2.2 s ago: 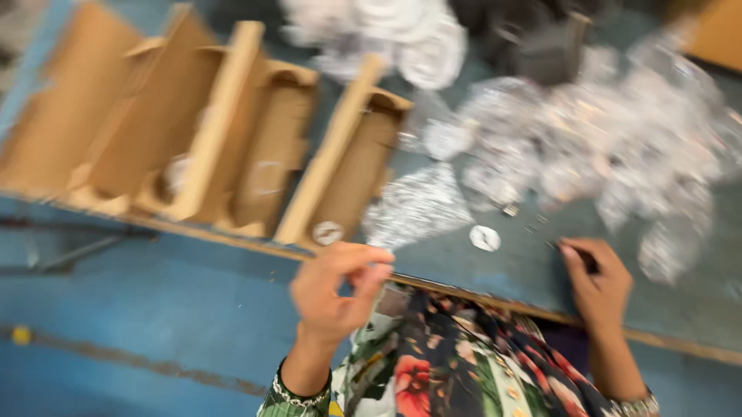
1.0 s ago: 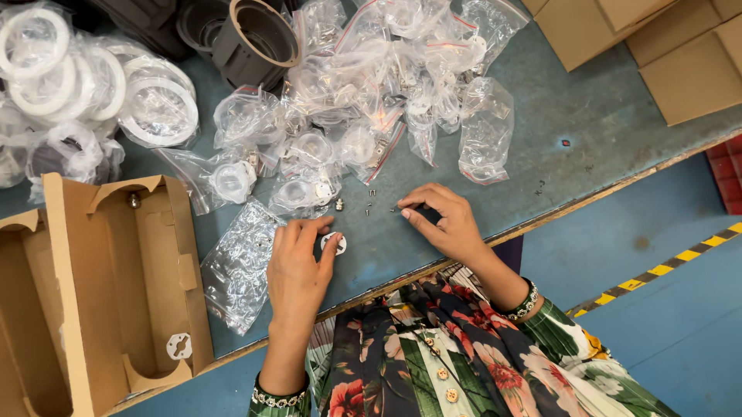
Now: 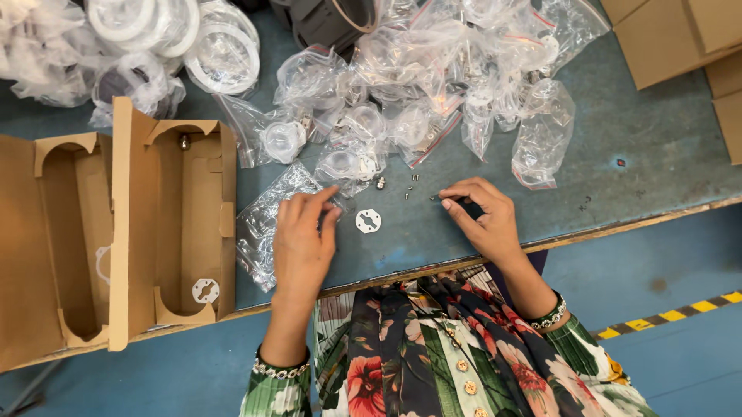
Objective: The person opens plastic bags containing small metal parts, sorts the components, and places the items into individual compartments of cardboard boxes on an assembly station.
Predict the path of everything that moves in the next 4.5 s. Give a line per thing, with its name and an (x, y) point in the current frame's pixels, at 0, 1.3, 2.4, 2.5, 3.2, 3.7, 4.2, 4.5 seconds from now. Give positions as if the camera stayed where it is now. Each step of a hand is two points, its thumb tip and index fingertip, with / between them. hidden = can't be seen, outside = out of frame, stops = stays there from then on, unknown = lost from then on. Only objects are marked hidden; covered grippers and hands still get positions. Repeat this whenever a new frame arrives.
white slotted metal disc: (368, 220) (370, 226) (188, 245) stops
small shiny metal fitting: (380, 183) (380, 183) (382, 190) (385, 192) (191, 231) (202, 229) stops
tiny screw: (435, 198) (434, 206) (430, 205) stops
left hand: (335, 212)/(334, 189) (375, 239)/(361, 215) (387, 200)/(379, 184) (389, 200)/(382, 188) (190, 236)/(167, 222) (375, 227)/(367, 209) (400, 208)/(397, 194) (401, 203)/(398, 196)
right hand: (447, 202)/(445, 192) (446, 204)/(444, 197) (446, 208)/(443, 199) (446, 208)/(444, 199) (439, 212)/(436, 205) stops

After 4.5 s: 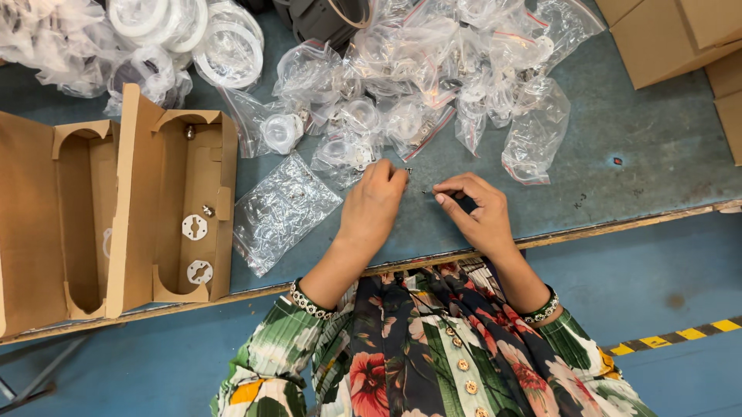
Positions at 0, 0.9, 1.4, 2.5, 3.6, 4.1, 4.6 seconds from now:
nearly empty clear zip bag: (536, 132) (536, 132) (536, 132) (536, 132) (536, 132) (536, 132) (505, 179)
left hand: (403, 189)/(399, 182) (396, 186)/(397, 179) (401, 194)/(397, 181) (422, 196)/(422, 188) (294, 197)/(283, 187) (487, 187)/(506, 165) (472, 232)/(497, 220)
right hand: (440, 197)/(438, 187) (441, 196)/(439, 186) (441, 195)/(440, 185) (444, 191)/(443, 186) (443, 183)/(441, 178) (599, 117)/(596, 111) (496, 174)/(515, 128)

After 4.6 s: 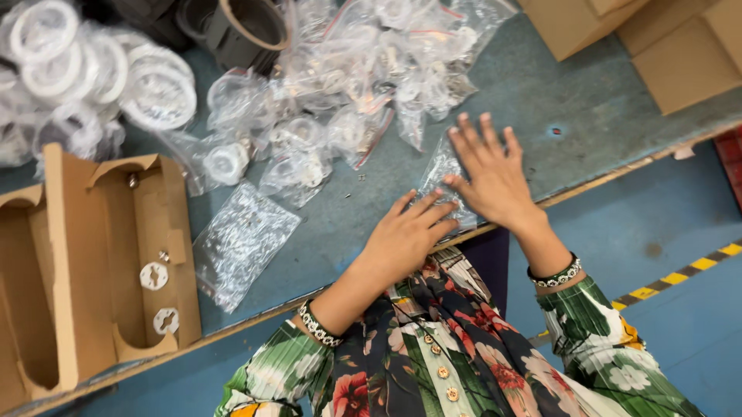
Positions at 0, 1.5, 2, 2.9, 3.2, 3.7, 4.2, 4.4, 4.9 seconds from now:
nearly empty clear zip bag: (454, 180) (449, 193) (435, 191) (389, 220) stops
left hand: (430, 238)/(452, 222) (258, 234)/(262, 220) (250, 233)/(247, 228) (371, 217)/(373, 207) (342, 218)/(334, 205) (351, 196)/(354, 187) (359, 191)/(360, 183) (362, 185)/(361, 180) (358, 190)/(357, 183)
right hand: (445, 177)/(453, 129) (425, 200)/(436, 161) (419, 243)/(419, 226) (406, 243)/(407, 235) stops

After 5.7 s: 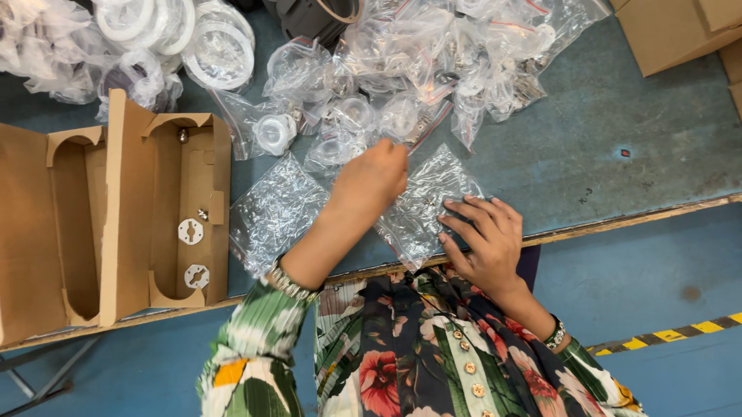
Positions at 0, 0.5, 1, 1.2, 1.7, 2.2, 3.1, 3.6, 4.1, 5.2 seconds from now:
nearly empty clear zip bag: (429, 206) (437, 204) (443, 204) (441, 206) (437, 206) (434, 195) (607, 130) (595, 128) stops
left hand: (401, 171)/(399, 164) (290, 206)/(281, 187) (288, 214)/(277, 191) (289, 208)/(280, 191) (277, 202)/(271, 197) (385, 216)/(380, 208) (372, 214)/(370, 206) (378, 209)/(375, 201) (374, 217)/(372, 209) (358, 258)/(362, 243)
right hand: (442, 231)/(443, 217) (446, 229)/(448, 217) (450, 226)/(452, 218) (450, 229)/(451, 222) (499, 195)/(504, 182) (488, 170)/(491, 153) (635, 78)/(630, 73) (539, 151)/(540, 148) (413, 200)/(407, 194) unknown

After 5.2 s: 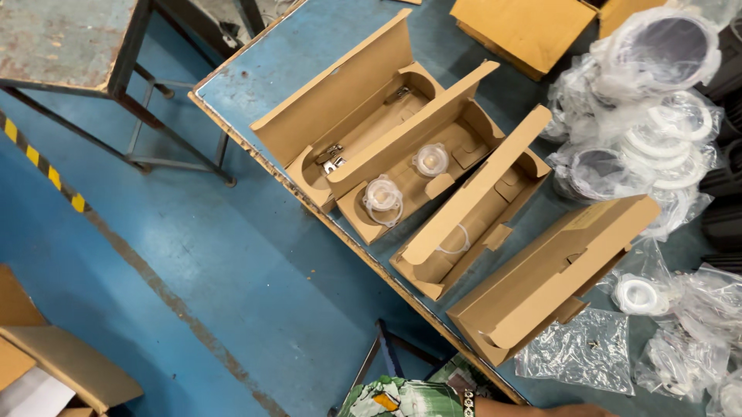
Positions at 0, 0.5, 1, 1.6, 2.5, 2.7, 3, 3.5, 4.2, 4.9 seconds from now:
clear zip bag of parts: (638, 281) (638, 281) (638, 281) (638, 281) (638, 281) (638, 281) (648, 256) (716, 363) outside outside
round translucent plastic cap: (636, 295) (636, 295) (636, 295) (636, 295) (636, 295) (636, 295) (673, 324) outside outside hidden
thin translucent gasket ring: (384, 208) (384, 208) (435, 220) (517, 239) (488, 207) stops
left hand: outside (404, 333)/(408, 328) (398, 188)/(399, 185) (494, 214)/(507, 205) outside (686, 369)/(704, 345) (671, 248)/(707, 234) outside (683, 412)/(690, 391) outside

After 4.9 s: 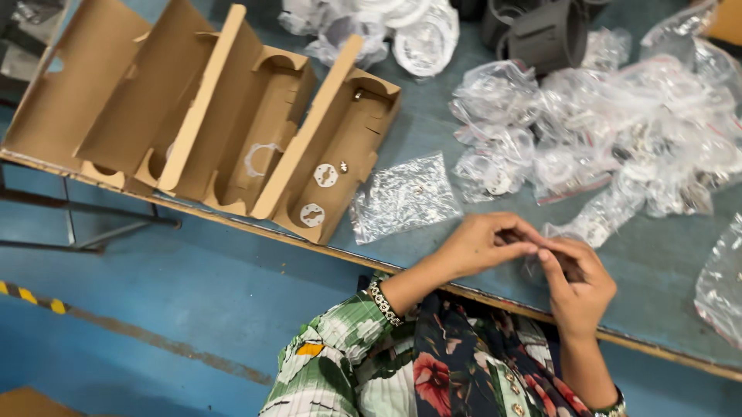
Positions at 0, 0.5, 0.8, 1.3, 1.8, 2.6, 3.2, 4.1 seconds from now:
clear zip bag of parts: (591, 226) (579, 230) (577, 222) (566, 214) (564, 217) (554, 227) (566, 214) (531, 217)
round translucent plastic cap: hidden hidden hidden (553, 226) (550, 231) (543, 234) (555, 223) (523, 230)
left hand: (530, 248)/(536, 238) (531, 254)/(527, 247) (530, 247)/(523, 241) (525, 240)/(520, 232) (528, 241)/(524, 239) (515, 236)/(508, 230) (520, 243)/(530, 227) (521, 225)/(512, 210)
right hand: (542, 252)/(548, 242) (539, 260)/(543, 259) (539, 255)/(547, 256) (531, 246)/(538, 247) (526, 249)/(528, 253) (540, 255)/(546, 267) (548, 244)/(562, 252) (566, 228)/(577, 221)

